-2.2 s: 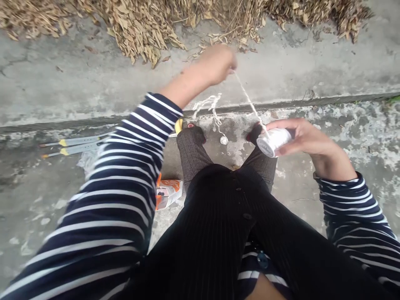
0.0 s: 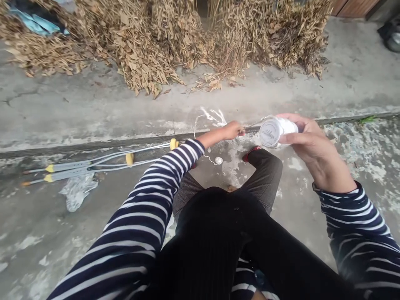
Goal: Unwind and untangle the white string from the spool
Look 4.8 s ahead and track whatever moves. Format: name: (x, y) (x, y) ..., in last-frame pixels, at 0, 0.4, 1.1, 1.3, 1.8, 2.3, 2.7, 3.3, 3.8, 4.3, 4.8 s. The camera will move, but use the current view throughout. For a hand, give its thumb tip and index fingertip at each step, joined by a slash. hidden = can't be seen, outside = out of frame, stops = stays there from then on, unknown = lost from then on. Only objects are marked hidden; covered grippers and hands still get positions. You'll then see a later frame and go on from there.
white string spool: (277, 132) (255, 143) (253, 152) (256, 152) (252, 156) (249, 157) (251, 154) (263, 145) (256, 141) (253, 154) (254, 154)
loose tangled white string: (216, 118) (226, 156) (225, 146) (223, 153) (225, 160) (222, 147) (217, 161) (232, 157) (225, 137) (227, 144) (212, 151)
left hand: (238, 131)/(241, 135) (227, 137)/(231, 135) (239, 127)/(231, 133) (237, 138)/(239, 140) (236, 143)/(235, 147) (236, 147)/(224, 150) (224, 159)/(223, 158) (245, 147)/(246, 153) (240, 122)/(241, 124) (226, 140)/(227, 141) (225, 142)/(224, 142)
right hand: (273, 141)/(273, 122) (251, 151)/(252, 135) (251, 159)/(250, 146) (252, 156)/(250, 147) (250, 161)/(248, 152) (248, 163)/(244, 154) (249, 159)/(246, 150) (259, 152)/(258, 142) (258, 144)/(252, 133) (253, 158)/(248, 147) (255, 158)/(250, 147)

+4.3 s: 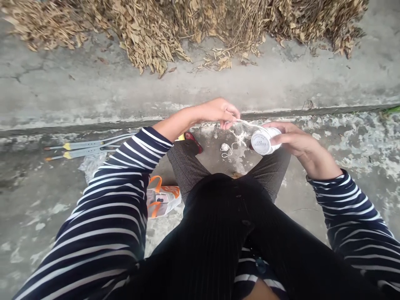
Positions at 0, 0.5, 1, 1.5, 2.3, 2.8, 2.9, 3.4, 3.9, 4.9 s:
white string spool: (266, 141) (267, 141) (268, 141) (267, 143) (267, 141) (267, 142) (267, 142) (266, 141) (264, 142) (256, 144)
loose tangled white string: (238, 129) (221, 136) (227, 142) (228, 146) (229, 141) (226, 138) (225, 139) (231, 141) (227, 146) (225, 144)
left hand: (237, 124)/(237, 126) (235, 126)/(234, 127) (238, 135)/(234, 140) (234, 144)/(234, 147) (239, 131)/(239, 132) (243, 129)/(237, 135) (241, 134)/(240, 137) (246, 135)/(245, 140) (244, 147)/(245, 147) (246, 142)/(234, 143)
right hand: (265, 145)/(261, 133) (267, 145)/(262, 133) (267, 147)/(262, 137) (267, 148)/(259, 139) (266, 147)/(260, 138) (267, 148)/(261, 138) (267, 148)/(260, 138) (265, 148)/(257, 137) (262, 150)/(258, 138) (256, 154)/(250, 136)

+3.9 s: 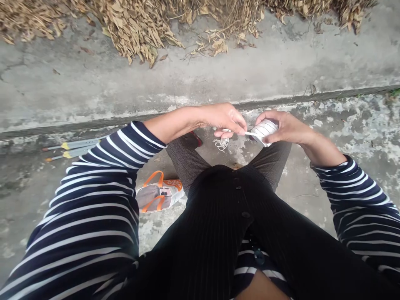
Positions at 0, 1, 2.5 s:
white string spool: (264, 132) (256, 134) (250, 136)
loose tangled white string: (225, 138) (223, 136) (219, 132)
left hand: (243, 138)/(244, 138) (244, 132)/(232, 135) (241, 114)/(232, 114)
right hand: (263, 141)/(257, 128) (256, 145)/(250, 127) (251, 155)/(239, 128)

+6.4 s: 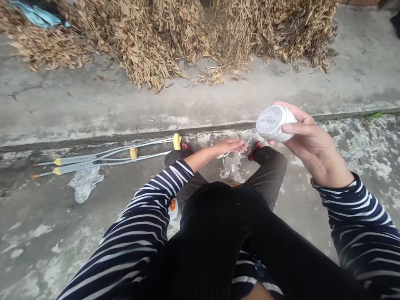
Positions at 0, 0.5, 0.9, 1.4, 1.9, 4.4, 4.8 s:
white string spool: (276, 123) (293, 126) (299, 120) (289, 115) (282, 116) (279, 117) (278, 124)
loose tangled white string: (230, 160) (216, 144) (246, 114) (239, 105) (207, 102) (220, 112) (223, 136)
left hand: (247, 143)/(249, 148) (208, 127)/(204, 131) (238, 134)/(238, 138) (236, 110)/(241, 112) (212, 89)/(218, 90) (225, 98)/(232, 100) (214, 125)/(213, 129)
right hand: (275, 130)/(272, 108) (293, 131)/(293, 111) (299, 129)/(297, 104) (290, 123)/(288, 100) (282, 122)/(279, 102) (280, 124)/(276, 100) (280, 129)/(274, 110)

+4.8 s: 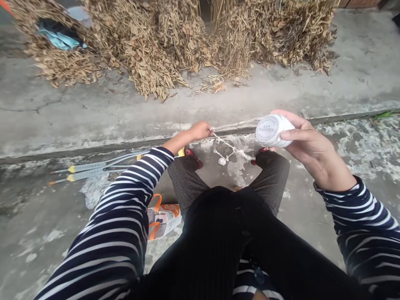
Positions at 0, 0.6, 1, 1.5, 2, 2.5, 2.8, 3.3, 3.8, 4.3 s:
white string spool: (274, 131) (259, 137) (260, 140) (257, 152) (250, 150) (244, 149) (240, 152) (240, 155) (240, 158) (238, 155)
loose tangled white string: (224, 142) (224, 154) (223, 162) (221, 156) (223, 150) (218, 147) (217, 147) (218, 152) stops
left hand: (215, 132)/(214, 135) (244, 138)/(249, 129) (246, 140)/(248, 140) (242, 137)/(238, 146) (236, 129)/(232, 136) (229, 120)/(216, 131) (230, 129)/(219, 135) (235, 136)/(224, 143) (225, 140)/(222, 146) (228, 139)/(223, 145)
right hand: (275, 135)/(270, 116) (254, 148)/(255, 126) (262, 149)/(257, 129) (263, 162)/(252, 133) (248, 169)/(239, 140) (244, 166)/(237, 143) (245, 167)/(235, 143) (248, 161)/(231, 139) (251, 166)/(231, 144) (242, 168)/(234, 145)

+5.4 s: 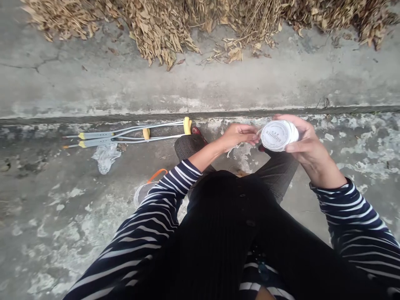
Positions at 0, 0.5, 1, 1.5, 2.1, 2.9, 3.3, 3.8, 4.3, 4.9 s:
white string spool: (279, 135) (304, 147) (320, 144) (306, 135) (298, 141) (278, 147) (274, 149) (260, 143) (254, 152) (261, 148)
loose tangled white string: (238, 147) (228, 124) (234, 134) (240, 144) (245, 144) (236, 141) (234, 142) (229, 143) (228, 143) (234, 150)
left hand: (260, 138)/(259, 136) (224, 111)/(219, 117) unknown
right hand: (282, 149)/(278, 120) (308, 160)/(304, 128) (324, 170)/(324, 125) (309, 157)/(311, 116) (303, 161)/(298, 126) (277, 166)/(274, 136) (267, 164)/(266, 140) (253, 161)/(251, 132) (247, 166)/(246, 145) (252, 161)/(252, 144)

